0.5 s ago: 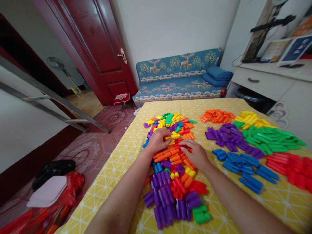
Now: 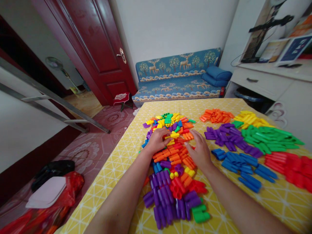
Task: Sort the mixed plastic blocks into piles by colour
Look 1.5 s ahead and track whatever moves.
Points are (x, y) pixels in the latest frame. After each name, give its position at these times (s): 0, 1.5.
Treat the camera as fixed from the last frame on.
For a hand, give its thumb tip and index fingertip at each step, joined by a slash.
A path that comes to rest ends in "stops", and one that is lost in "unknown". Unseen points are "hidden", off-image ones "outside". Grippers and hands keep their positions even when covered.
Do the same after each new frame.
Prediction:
yellow plastic block: (175, 135) (182, 139)
right hand: (186, 142)/(188, 131) (184, 143)/(180, 139)

